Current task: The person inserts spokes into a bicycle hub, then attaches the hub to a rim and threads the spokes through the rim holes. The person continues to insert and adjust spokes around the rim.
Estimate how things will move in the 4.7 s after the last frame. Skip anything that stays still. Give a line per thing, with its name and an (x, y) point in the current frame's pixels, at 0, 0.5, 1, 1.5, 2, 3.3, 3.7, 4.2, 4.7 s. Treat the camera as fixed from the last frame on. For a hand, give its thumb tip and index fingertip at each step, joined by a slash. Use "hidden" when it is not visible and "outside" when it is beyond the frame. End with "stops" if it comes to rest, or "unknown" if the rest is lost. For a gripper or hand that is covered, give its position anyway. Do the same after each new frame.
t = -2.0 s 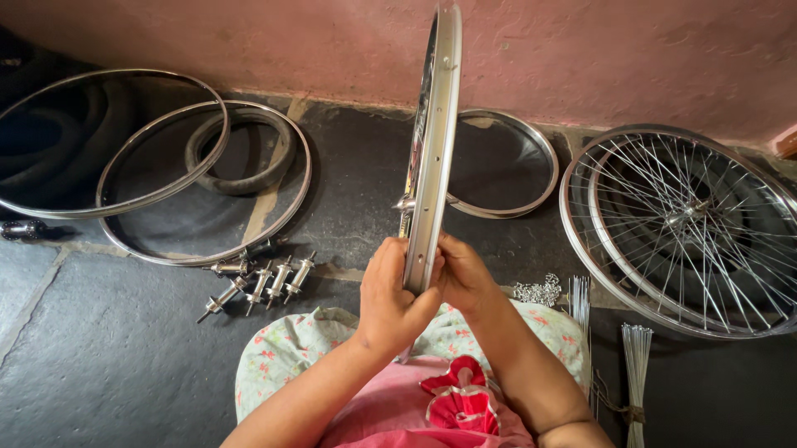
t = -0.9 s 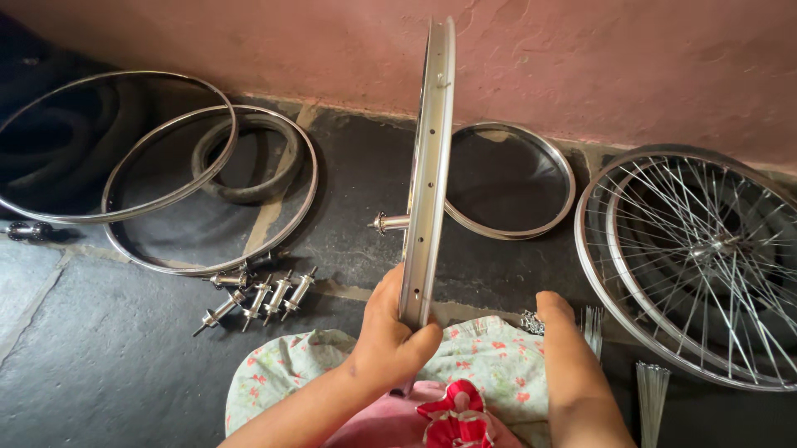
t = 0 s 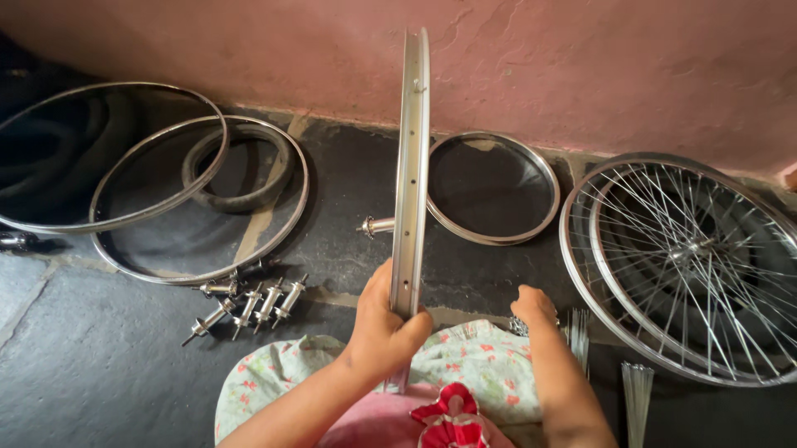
partly laced silver bicycle rim with hub: (410, 205) (415, 213) (415, 221) (417, 220) (419, 221) (423, 221) (373, 204) (355, 204) (391, 177)
small silver spoke nipple: hidden (454, 293) (431, 297) (405, 301) hidden (411, 325) hidden hidden hidden
left hand: (418, 312)/(418, 275) (427, 315)/(423, 285) (439, 319)/(431, 294) (433, 332)/(427, 299) (432, 331)/(428, 300) (434, 336)/(427, 307) (377, 300)/(379, 274) (353, 301)/(352, 280) (396, 202)/(388, 161)
right hand: (517, 302)/(518, 291) (457, 297)/(466, 292) (431, 325)/(415, 307) (415, 339)/(410, 318) (411, 340)/(416, 314) (399, 328)/(424, 325) (444, 239)/(448, 227) (377, 224)/(388, 234) (408, 283)/(401, 281)

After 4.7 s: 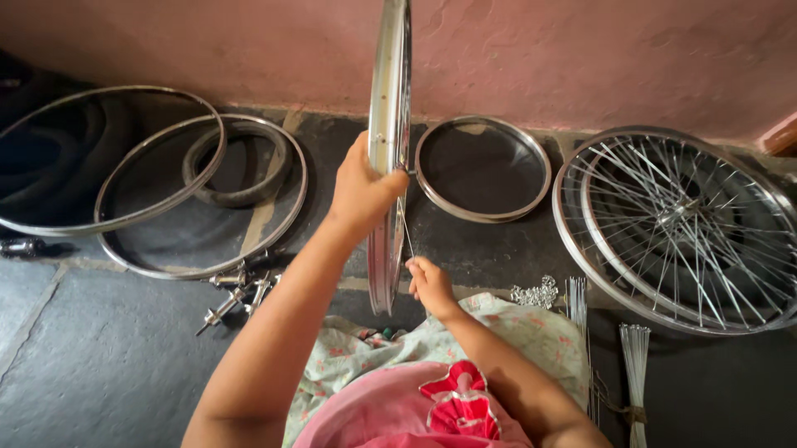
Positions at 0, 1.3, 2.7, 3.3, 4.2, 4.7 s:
partly laced silver bicycle rim with hub: (390, 156) (409, 193) (419, 194) stops
left hand: (396, 179)/(385, 141) (429, 267)/(411, 249) (430, 281)/(423, 266) (429, 287)/(421, 268) (428, 280)/(420, 264) (431, 280)/(421, 270)
right hand: (410, 265)/(404, 263) (430, 222)/(421, 233) (506, 277)/(508, 261) (527, 290)/(524, 284) stops

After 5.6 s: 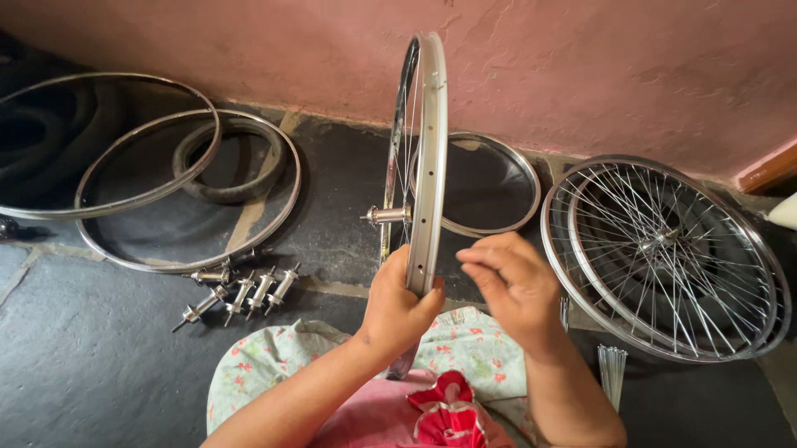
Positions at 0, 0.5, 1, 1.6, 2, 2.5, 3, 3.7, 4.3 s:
partly laced silver bicycle rim with hub: (417, 203) (417, 202) (418, 201) (417, 202) (416, 202) (413, 203) (413, 203) (399, 203) (398, 197)
small silver spoke nipple: (458, 259) hidden hidden (421, 291) (416, 291) (409, 291) (395, 304) (378, 319) hidden
left hand: (437, 282)/(429, 267) (445, 283)/(432, 268) (442, 286)/(430, 271) (435, 292)/(430, 278) (436, 291)/(426, 272) (430, 298)/(425, 275) (431, 301)/(419, 281) (398, 317)/(392, 304) (393, 306)/(392, 292)
right hand: (466, 267)/(468, 255) (427, 282)/(426, 274) (421, 285)/(426, 276) (404, 293)/(423, 279) (412, 295)/(420, 281) (399, 296)/(417, 282) (402, 300)/(413, 289) (434, 228)/(434, 225) (397, 239)/(402, 243)

